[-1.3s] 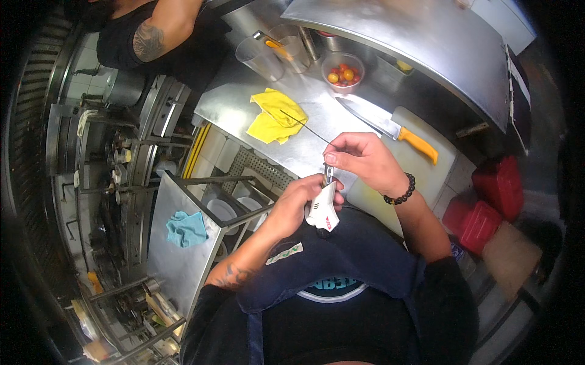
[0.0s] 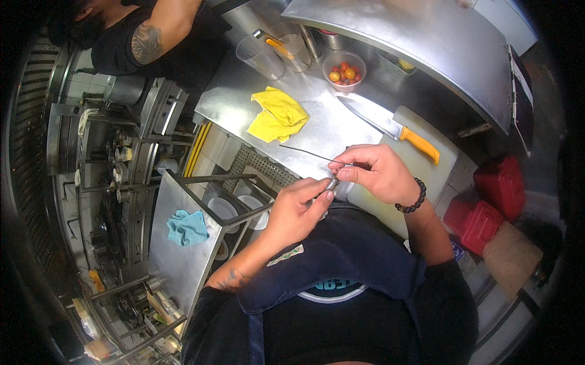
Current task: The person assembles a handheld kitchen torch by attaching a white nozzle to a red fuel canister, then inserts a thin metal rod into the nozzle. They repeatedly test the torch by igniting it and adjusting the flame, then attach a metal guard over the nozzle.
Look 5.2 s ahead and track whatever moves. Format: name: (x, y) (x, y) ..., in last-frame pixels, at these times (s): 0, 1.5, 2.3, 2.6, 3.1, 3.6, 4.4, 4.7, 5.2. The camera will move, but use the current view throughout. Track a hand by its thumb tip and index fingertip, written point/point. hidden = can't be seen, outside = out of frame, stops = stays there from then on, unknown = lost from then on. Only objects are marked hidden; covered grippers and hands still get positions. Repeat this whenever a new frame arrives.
white torch head: (329, 187) (324, 188) (310, 182) (308, 183) (314, 186) (316, 187) (312, 171) (316, 170) (317, 173)
thin metal rod: (315, 155) (336, 142) (348, 129) (362, 130) (337, 148) (334, 149) (324, 132) (335, 132) (345, 125)
left hand: (330, 196)/(331, 185) (322, 197)/(322, 170) (319, 196)/(307, 163) (320, 197)/(304, 162) (320, 196)/(312, 172) (319, 195)/(313, 171) (303, 177)/(292, 144) (299, 176)/(296, 141) (300, 180)/(298, 147)
right hand: (339, 174)/(330, 167) (355, 168)/(344, 159) (362, 166)/(354, 144) (373, 165)/(366, 141) (351, 180)/(347, 154) (349, 182)/(343, 154) (342, 189)/(336, 157) (342, 186)/(340, 154) (347, 186)/(346, 152)

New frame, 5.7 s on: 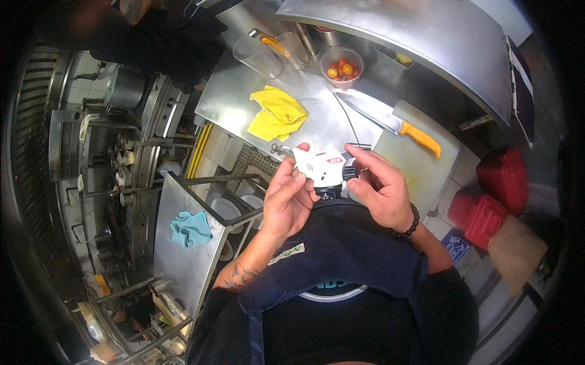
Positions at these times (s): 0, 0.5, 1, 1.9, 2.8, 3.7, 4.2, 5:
white torch head: (320, 168) (325, 165) (328, 172) (324, 175) (319, 176) (321, 177) (317, 178) (337, 190)
thin metal rod: (348, 119) (353, 119) (354, 120) (358, 124) (340, 136) (339, 138) (341, 137) (329, 151)
left hand: (302, 174)/(305, 145) (303, 173)/(305, 151) (307, 180)/(305, 154) (303, 182)/(314, 151) (293, 166)/(316, 165) (300, 172)/(310, 167) (308, 174)/(319, 158) (345, 210)/(345, 175)
right hand: (347, 184)/(348, 147) (353, 179)/(352, 147) (355, 184)/(353, 150) (349, 201)/(353, 155) (348, 186)/(343, 167) (348, 187)/(344, 170) (346, 193)/(343, 169) (373, 215)/(345, 171)

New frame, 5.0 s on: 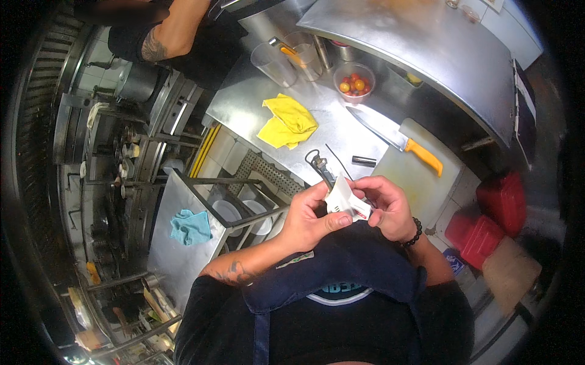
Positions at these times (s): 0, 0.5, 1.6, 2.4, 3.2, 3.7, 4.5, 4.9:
white torch head: (344, 198) (342, 196) (339, 168) (300, 125) (276, 116) (274, 116) (274, 115) (279, 117)
left hand: (350, 217)/(352, 185) (346, 215)/(349, 184) (353, 179)/(342, 156) (313, 135)/(306, 119) (287, 127)/(292, 120) stops
right hand: (376, 224)/(352, 182) (372, 223)/(351, 182) (385, 166)/(385, 155) (333, 98)/(338, 59) outside outside outside unknown

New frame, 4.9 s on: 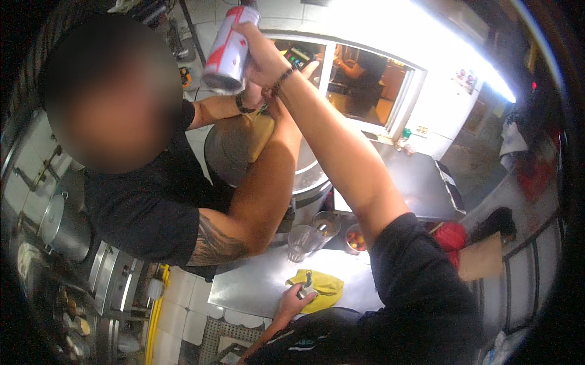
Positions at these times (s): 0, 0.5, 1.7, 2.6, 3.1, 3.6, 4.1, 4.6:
white torch head: (305, 288) (312, 287) (357, 281) stops
red and white fuel canister: (229, 50) (388, 141) (419, 289) (400, 299) (414, 292) (401, 301) (393, 305) (364, 322)
dark gray torch head with orange knob: (250, 5) hidden (382, 265) (371, 266) (383, 270) (388, 259) (388, 241) hidden
left hand: (315, 294)/(305, 284) (318, 294)/(309, 283) (388, 314)/(369, 300) (383, 316)/(368, 299) (385, 317)/(369, 299) (383, 322)/(370, 304) (381, 321)/(361, 305) (362, 330)/(338, 322)
right hand: (233, 26)/(223, 36) (370, 117)/(355, 105) (402, 264)/(390, 265) (408, 272)/(389, 258) (399, 277)/(390, 273) (405, 262)/(394, 258) (398, 242)/(396, 231) (344, 288)/(340, 273)

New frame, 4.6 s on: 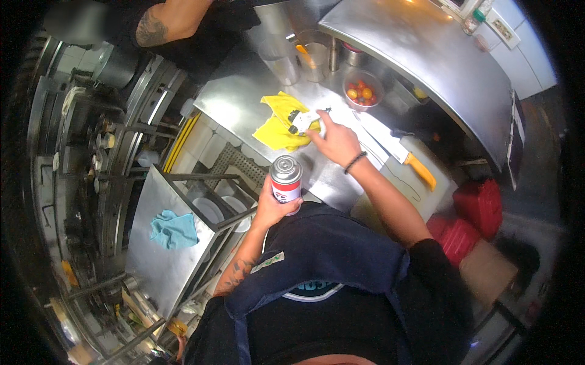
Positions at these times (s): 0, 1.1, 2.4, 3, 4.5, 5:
white torch head: (304, 121) (368, 137) (384, 151) (374, 151) (170, 252) (174, 287)
red and white fuel canister: (286, 181) (322, 180) (311, 197) (318, 184) (234, 242) (233, 273)
left hand: (302, 201)/(284, 173) (324, 208)/(310, 162) (317, 218)/(315, 179) (323, 203)/(307, 166) (249, 243)/(223, 236) (242, 274)/(223, 263)
right hand: (312, 135)/(320, 117) (368, 158)/(375, 98) (347, 170)/(348, 144) (342, 166)/(348, 145) (202, 228)/(205, 218) (196, 264)/(193, 252)

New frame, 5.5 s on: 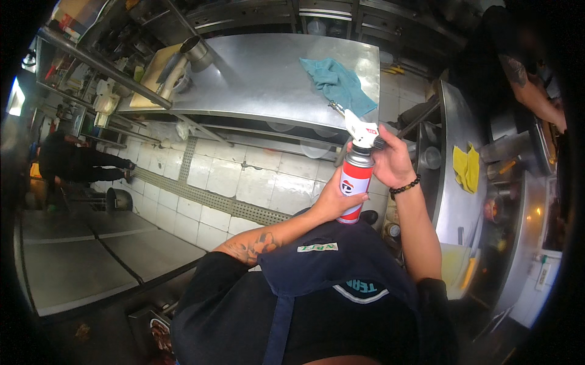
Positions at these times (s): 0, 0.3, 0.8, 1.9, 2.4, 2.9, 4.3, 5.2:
white torch head: (360, 130) (360, 128) (396, 139) (479, 278) (477, 274) (478, 271) (477, 261) (477, 259)
red and white fuel canister: (354, 185) (353, 183) (371, 179) (448, 282) (447, 285) (448, 282) (446, 278) (449, 277)
left hand: (366, 196)/(357, 168) (365, 195)/(357, 167) (377, 204)/(367, 161) (437, 296)/(456, 269) (442, 300)/(452, 270) (442, 298)/(452, 267) (443, 292)/(449, 265) (445, 293)/(450, 264)
right hand: (381, 125)/(357, 127) (382, 122)/(357, 125) (420, 158)/(401, 143) (487, 302)/(482, 276) (490, 289)/(480, 270) (494, 290)/(480, 269) (492, 274)/(478, 259) (491, 270)/(477, 258)

